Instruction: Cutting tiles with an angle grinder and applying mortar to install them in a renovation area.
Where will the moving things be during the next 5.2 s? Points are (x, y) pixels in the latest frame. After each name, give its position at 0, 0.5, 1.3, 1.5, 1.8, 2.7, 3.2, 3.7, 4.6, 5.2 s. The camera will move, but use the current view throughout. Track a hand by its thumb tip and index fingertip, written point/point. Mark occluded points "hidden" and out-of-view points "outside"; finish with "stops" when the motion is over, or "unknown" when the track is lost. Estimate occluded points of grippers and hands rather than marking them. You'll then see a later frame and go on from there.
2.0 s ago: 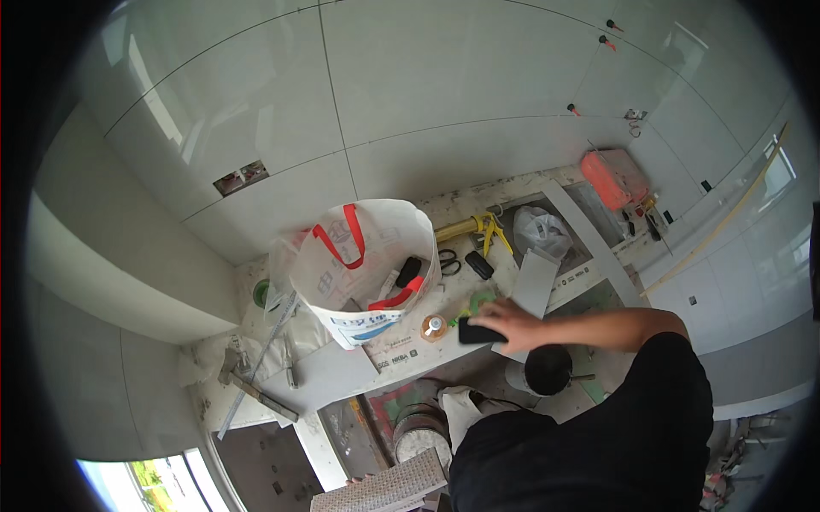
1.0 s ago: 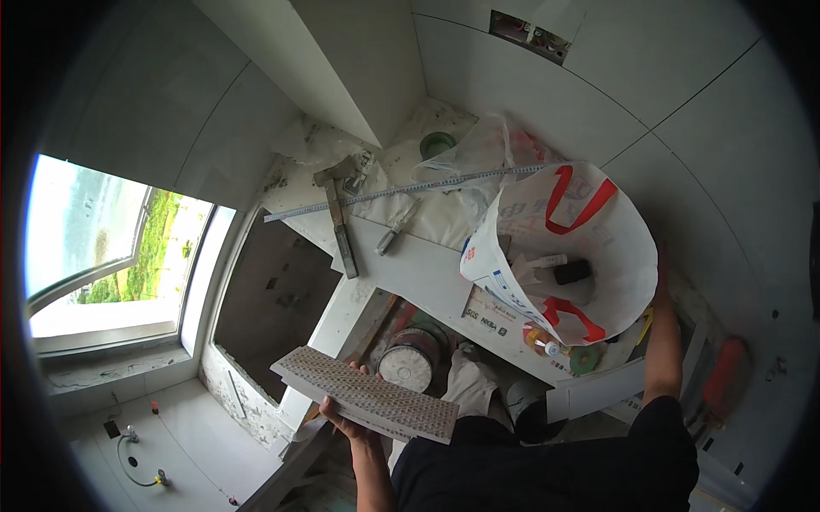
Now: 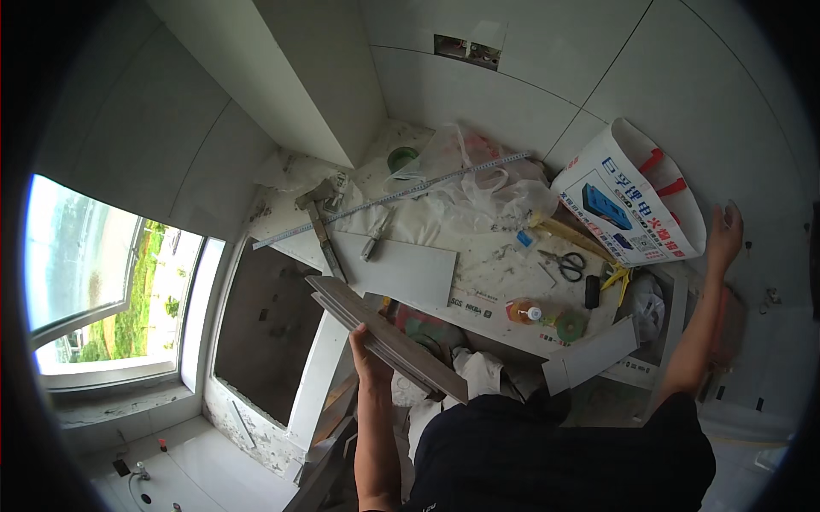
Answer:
stack of grey cut tiles: (384, 337) (426, 260) (429, 259) (427, 260) (428, 259) (434, 261) stops
bucket with white lid: (422, 365) (422, 365) (422, 365) (422, 365) (422, 365) (422, 365) (396, 377) (417, 374) (486, 370) (486, 370)
left hand: (361, 323)/(382, 309) (435, 250)/(402, 230) (451, 254)/(415, 216) (454, 255)/(417, 216) (457, 254)/(419, 219) (392, 439)/(382, 433) (404, 472)/(387, 462) (403, 474)/(388, 464) (392, 437)/(385, 431) (460, 277)/(430, 242)
right hand: (718, 208)/(725, 206) (440, 330)/(443, 303) (428, 312)/(428, 309) (428, 311)/(431, 310) (428, 312)/(440, 310) (439, 380)/(440, 385) (434, 376)/(435, 376) (443, 378)/(445, 378) (462, 421)/(462, 417) (479, 414)/(477, 411)

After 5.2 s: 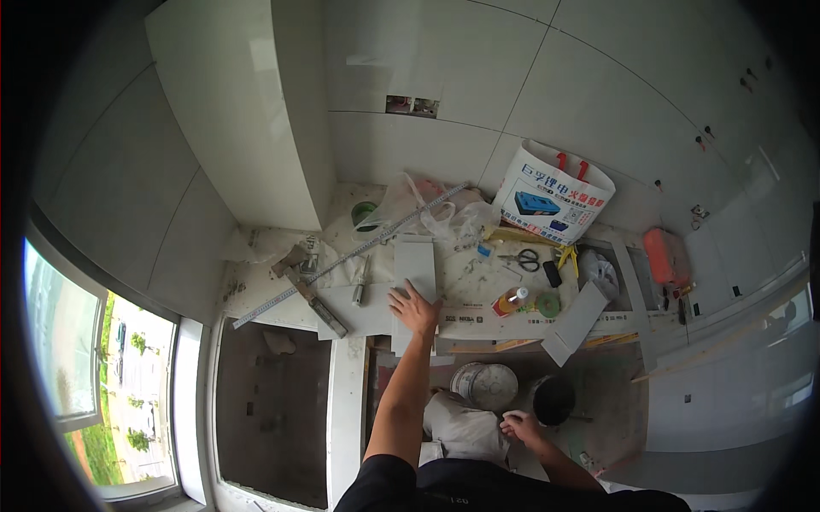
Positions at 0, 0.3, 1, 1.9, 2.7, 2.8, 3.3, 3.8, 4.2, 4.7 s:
grey rectangular cut tile: (414, 292) (415, 290) (351, 326) (338, 321) (289, 409) (281, 431) (222, 511) (171, 511) (172, 506) (174, 504)
left hand: (441, 302)/(406, 279) (437, 303)/(404, 279) (354, 361)/(368, 326) (357, 367)/(330, 330) (283, 455)/(302, 458) (278, 475)/(297, 479) outside outside stops
right hand: (505, 416)/(501, 416) (486, 408)/(487, 404) (387, 277)/(379, 270) (365, 324)/(359, 332) (301, 382)/(292, 391) (291, 404)/(283, 413) (287, 476)/(296, 479) (335, 412)/(340, 415) (336, 406)/(344, 411) (335, 404)/(344, 410)

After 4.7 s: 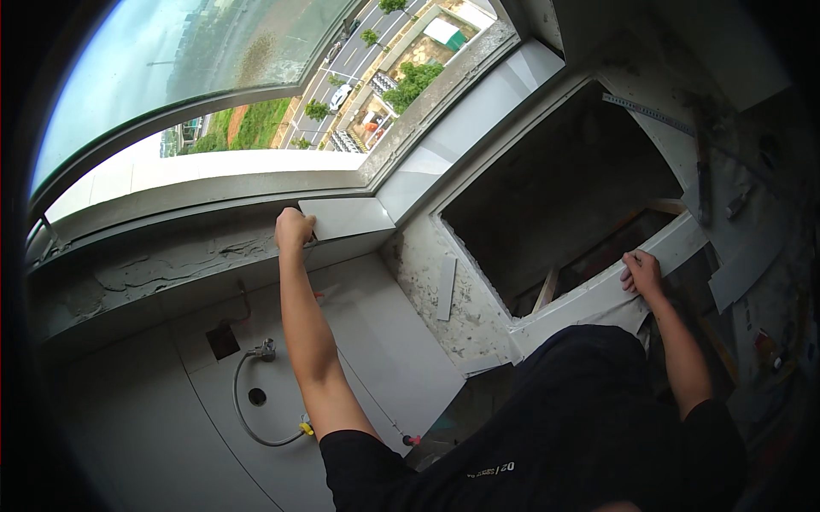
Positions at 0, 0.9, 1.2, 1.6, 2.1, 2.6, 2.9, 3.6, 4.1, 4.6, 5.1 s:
grey rectangular cut tile: (345, 218) (338, 224) (337, 224) (344, 215) (490, 291) (469, 304) (439, 301) (427, 301) (437, 311) stops
left hand: (312, 221)/(307, 231) (302, 226)/(295, 240) (303, 229)/(293, 236) (312, 217)/(306, 224) (460, 334)/(462, 335) (508, 325)/(463, 308) (471, 307)/(432, 303) (452, 304)/(421, 302) (488, 296)/(471, 291) (492, 294)/(479, 289) (535, 264)/(528, 253)
right hand: (625, 253)/(623, 263) (625, 251)/(624, 263) (625, 251)/(623, 264) (623, 246)/(620, 256) (517, 265)/(504, 263) (483, 309)/(484, 307) (514, 297)/(513, 292) (736, 268)/(744, 273) (735, 262)/(742, 276) (743, 265)/(743, 277) (746, 265)/(743, 271)

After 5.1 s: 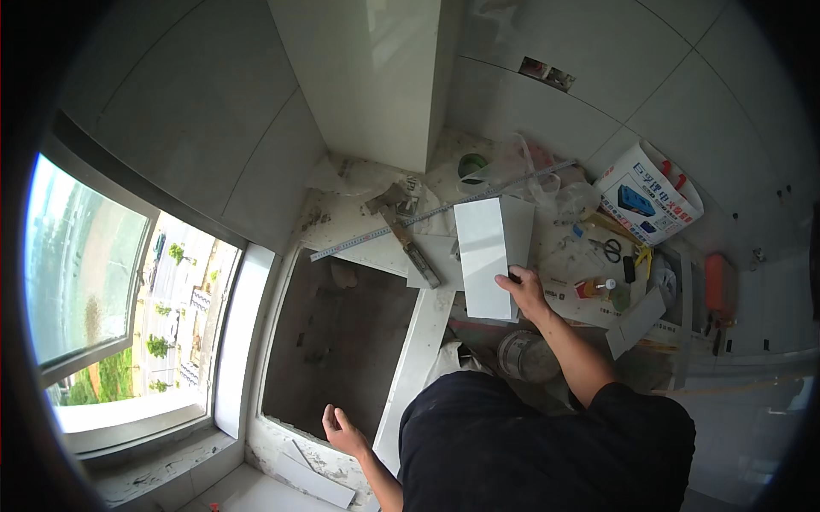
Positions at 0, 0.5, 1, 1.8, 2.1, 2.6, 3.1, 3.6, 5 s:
grey rectangular cut tile: (483, 257) (344, 345) (316, 354) (256, 318) (229, 258) (234, 229) stops
left hand: (337, 410)/(330, 406) (366, 348)/(285, 343) (314, 359)/(251, 354) (290, 332)/(240, 329) (337, 409)/(327, 407) (384, 421)/(382, 421) stops
right hand: (496, 276)/(501, 281) (400, 353)/(394, 344) (378, 353)/(369, 341) (247, 295)/(251, 278) (212, 238)/(215, 221) (219, 209)/(220, 194) (224, 206)/(226, 192) stops

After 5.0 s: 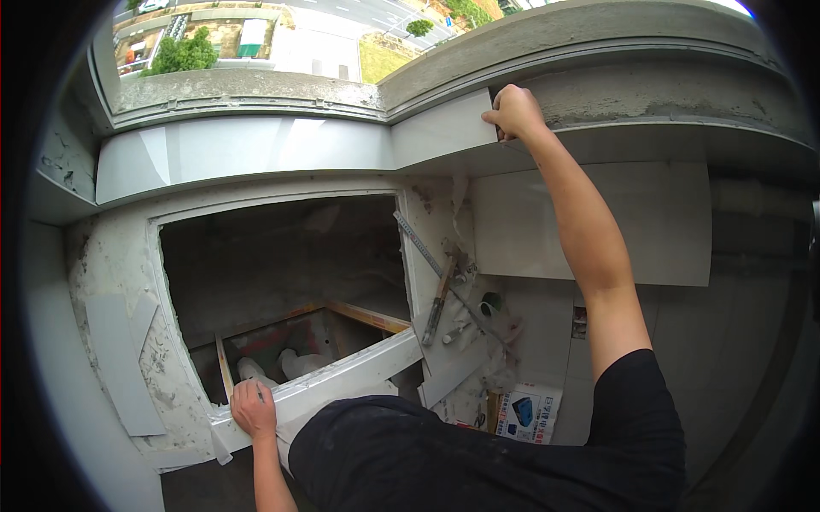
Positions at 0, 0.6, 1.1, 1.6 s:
grey rectangular cut tile: (443, 129) (445, 128) (443, 130) (465, 126)
left hand: (258, 383)/(255, 381) (257, 383)/(254, 381) (256, 384)/(253, 382) (264, 369)/(253, 359)

